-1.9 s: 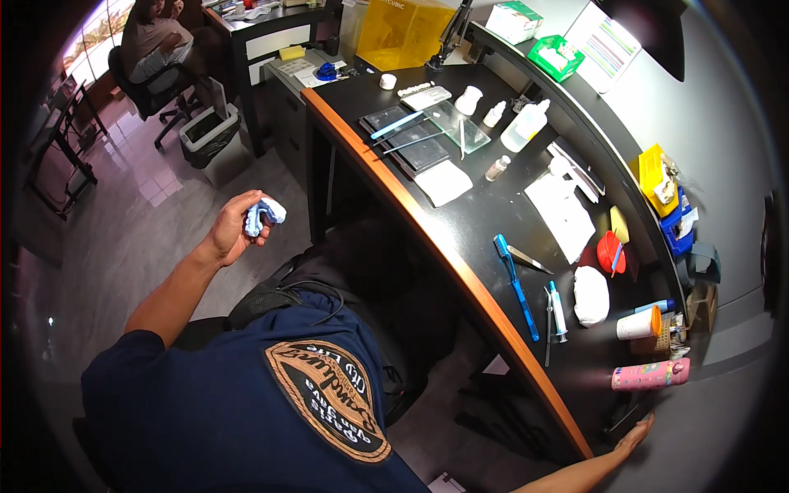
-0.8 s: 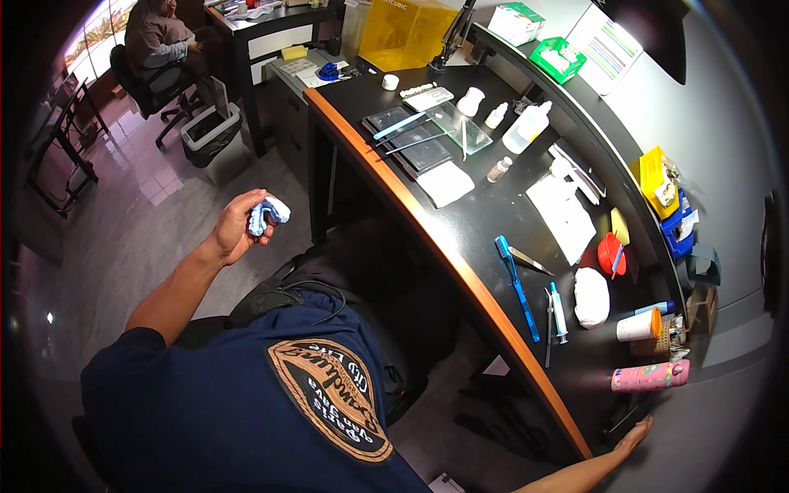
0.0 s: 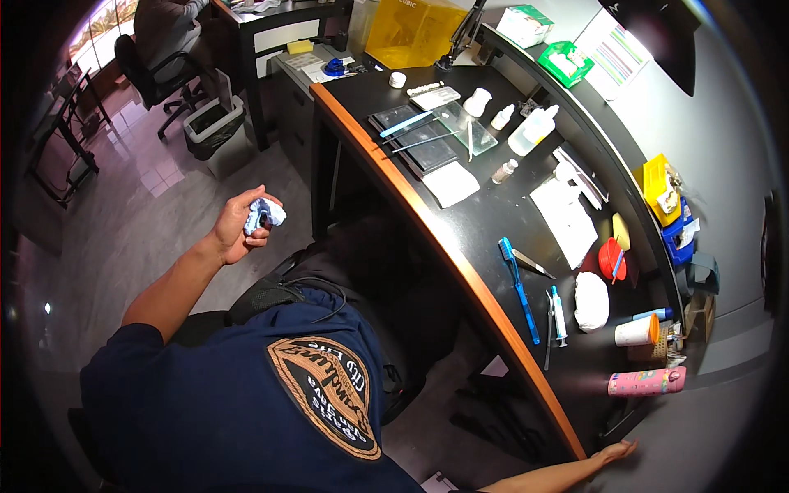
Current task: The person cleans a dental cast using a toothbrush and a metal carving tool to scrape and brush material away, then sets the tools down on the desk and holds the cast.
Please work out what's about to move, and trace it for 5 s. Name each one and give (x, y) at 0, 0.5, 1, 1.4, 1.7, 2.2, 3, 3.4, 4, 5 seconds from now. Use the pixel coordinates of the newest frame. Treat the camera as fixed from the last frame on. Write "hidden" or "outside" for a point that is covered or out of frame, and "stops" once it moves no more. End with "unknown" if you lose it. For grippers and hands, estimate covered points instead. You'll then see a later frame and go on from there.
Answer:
blue and white dental cast: (263, 214) (277, 218) stops

